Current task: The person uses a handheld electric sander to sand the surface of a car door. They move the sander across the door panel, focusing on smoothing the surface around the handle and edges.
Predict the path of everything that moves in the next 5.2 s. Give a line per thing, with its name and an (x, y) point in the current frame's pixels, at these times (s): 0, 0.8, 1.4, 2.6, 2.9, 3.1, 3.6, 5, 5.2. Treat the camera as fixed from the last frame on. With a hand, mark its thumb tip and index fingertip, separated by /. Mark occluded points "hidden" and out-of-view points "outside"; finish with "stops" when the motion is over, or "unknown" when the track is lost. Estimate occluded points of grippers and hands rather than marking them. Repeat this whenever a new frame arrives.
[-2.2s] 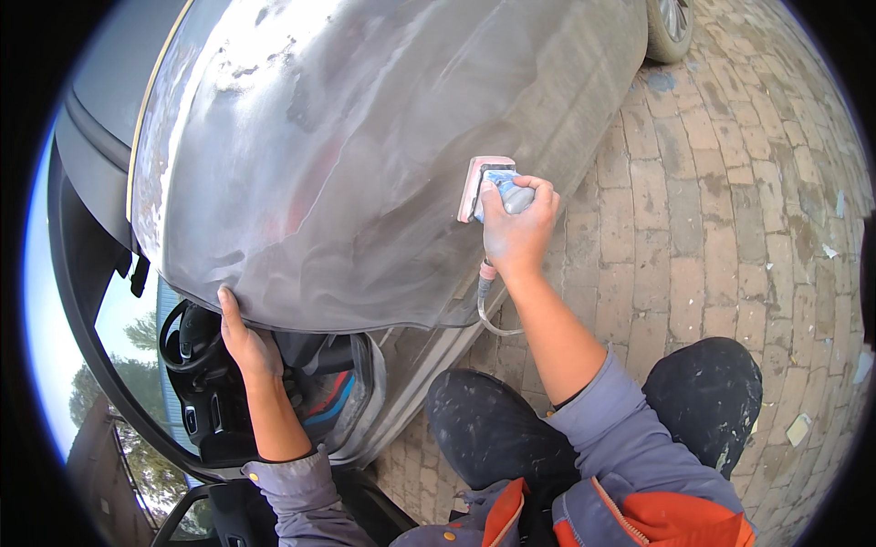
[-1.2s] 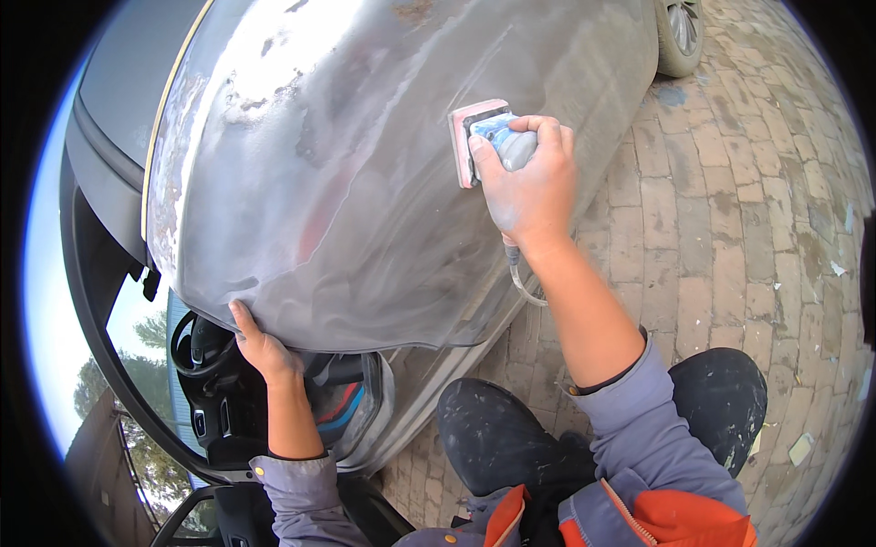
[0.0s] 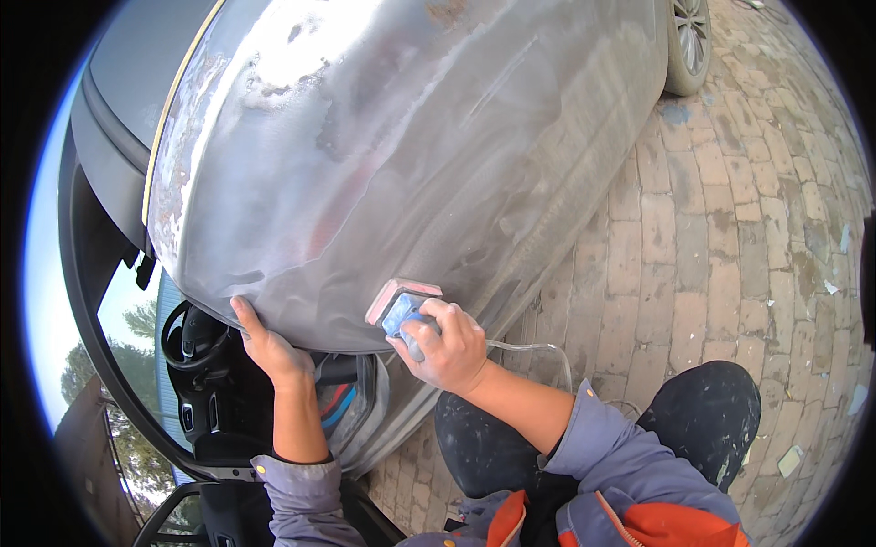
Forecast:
blue handheld sander with pink pad: (407, 313) (350, 332) (459, 195) (438, 283) (415, 346) (445, 280) (457, 262) (476, 264) (502, 226)
right hand: (400, 331)/(411, 316) (352, 355)/(348, 348) (440, 215)/(476, 191) (429, 303)/(454, 286) (415, 361)/(415, 358) (441, 301)/(460, 287) (443, 275)/(481, 256) (466, 269)/(502, 260) (486, 234)/(522, 225)

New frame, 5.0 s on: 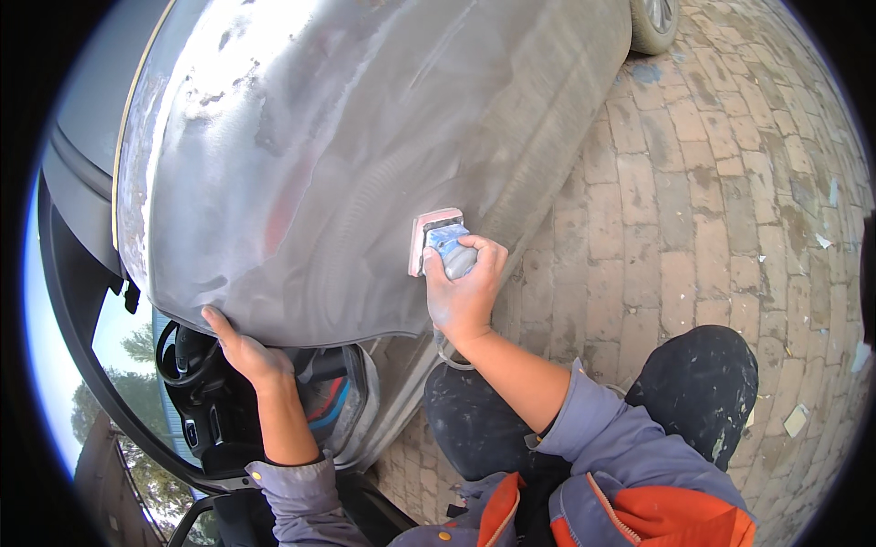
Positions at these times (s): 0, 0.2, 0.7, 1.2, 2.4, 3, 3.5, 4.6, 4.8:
blue handheld sander with pink pad: (442, 242) (463, 199) (441, 170) (378, 217) (530, 198) (443, 242) (440, 292) (476, 262) (453, 307)
left hand: (204, 310)/(222, 291) (204, 311)/(222, 292) (203, 312)/(221, 291) (202, 312)/(221, 291) (456, 289)/(461, 246) (204, 327)/(167, 347) (243, 317)/(253, 300) stops
right hand: (433, 249)/(469, 235) (447, 210)/(485, 196) (427, 181)/(470, 160) (370, 245)/(398, 212) (525, 202)/(555, 180) (441, 270)/(459, 248) (436, 315)/(442, 297) (461, 288)/(481, 274) (449, 325)/(460, 311)

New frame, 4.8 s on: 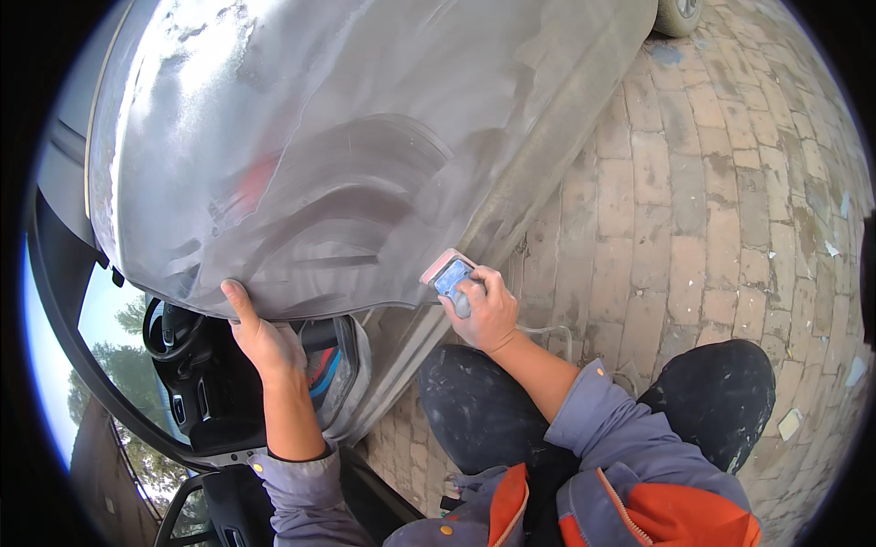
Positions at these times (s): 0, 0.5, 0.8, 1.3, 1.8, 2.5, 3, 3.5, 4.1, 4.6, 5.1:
blue handheld sander with pink pad: (453, 278) (453, 272) (500, 169) (476, 180) (485, 198) (542, 103) (555, 92) (491, 58) (520, 40) outside (589, 44)
right hand: (448, 297)/(461, 283) (446, 291)/(466, 277) (491, 180)/(527, 167) (468, 182)/(507, 175) (471, 214)/(507, 201) (536, 95)/(566, 101) (551, 82)/(580, 90) (489, 59)/(528, 59) (523, 26)/(557, 35) outside (588, 34)/(612, 47)

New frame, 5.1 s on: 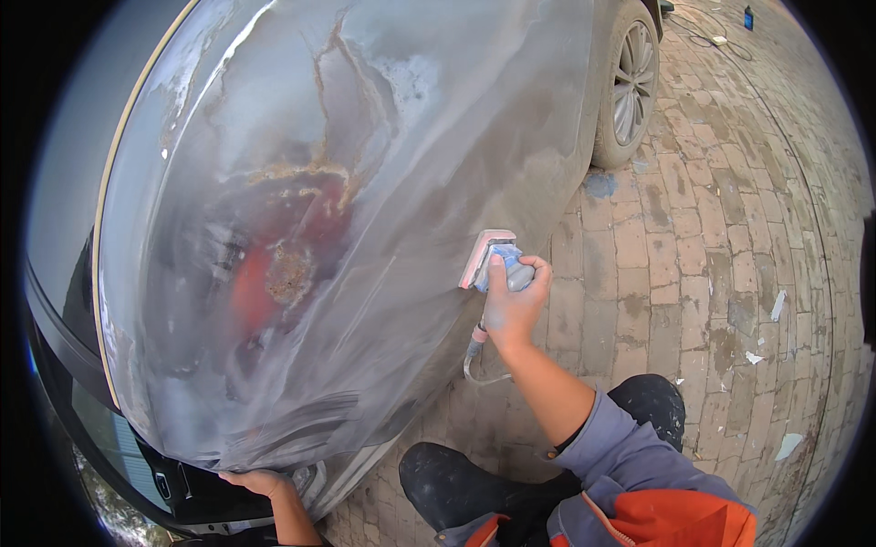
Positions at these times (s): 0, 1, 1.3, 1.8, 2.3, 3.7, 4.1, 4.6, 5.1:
blue handheld sander with pink pad: (497, 263) (508, 256) (450, 340) (501, 249) (459, 246) (533, 214) (478, 295) (569, 178) (456, 211)
right hand: (495, 257)/(520, 259) (490, 269)/(523, 259) (443, 352)/(468, 334) (491, 251)/(522, 244) (443, 265)/(485, 244) (526, 212)/(553, 211) (467, 304)/(497, 291) (565, 167)/(585, 178) (438, 243)/(481, 216)

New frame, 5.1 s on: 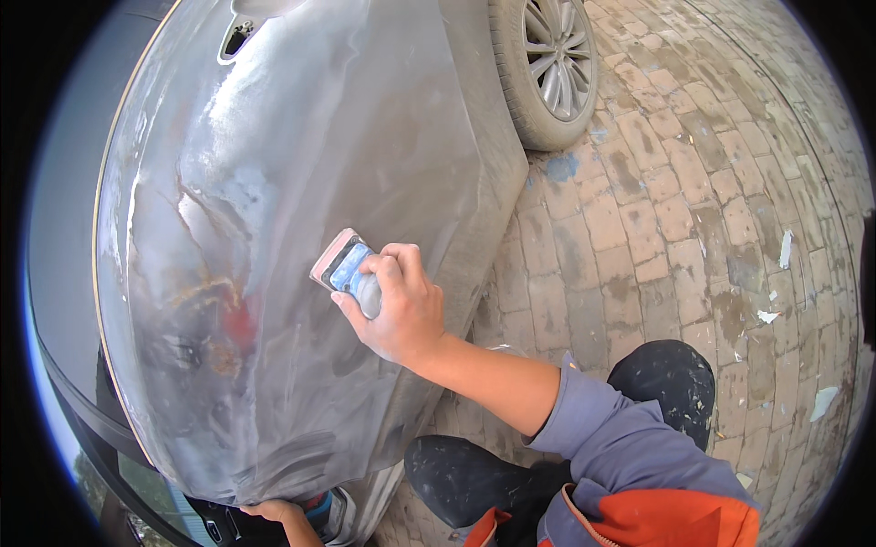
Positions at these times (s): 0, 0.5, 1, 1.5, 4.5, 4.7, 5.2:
blue handheld sander with pink pad: (350, 267) (463, 168) (386, 198) (462, 129) (453, 107) (431, 124) (354, 193)
right hand: (345, 298)/(371, 265) (454, 163)/(489, 155) (375, 211)/(410, 182) (455, 117)/(487, 113) (443, 100)/(479, 90) (419, 123)/(457, 107) (350, 218)/(378, 178)

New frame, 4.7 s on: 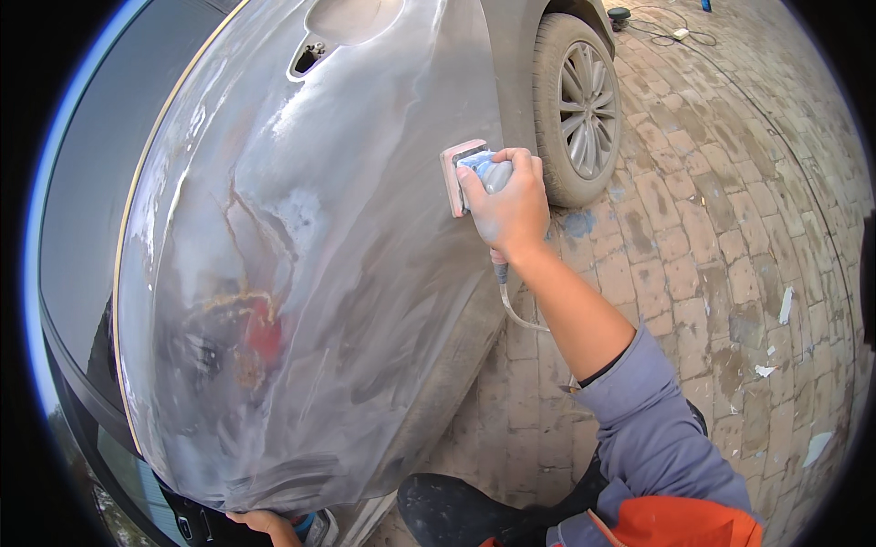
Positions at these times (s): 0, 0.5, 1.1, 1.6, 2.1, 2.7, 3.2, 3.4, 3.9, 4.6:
blue handheld sander with pink pad: (474, 175) (399, 231) (342, 360) (403, 216) (506, 180) (491, 220) (403, 293) (367, 340) (347, 400) (467, 232)
right hand: (463, 173)/(499, 162) (391, 254)/(424, 221) (344, 386)/(344, 367) (394, 239)/(426, 206) (496, 173)/(528, 167) (481, 220)/(513, 210) (393, 314)/(425, 288) (365, 365)/(383, 342) (350, 417)/(350, 409) (455, 235)/(491, 221)

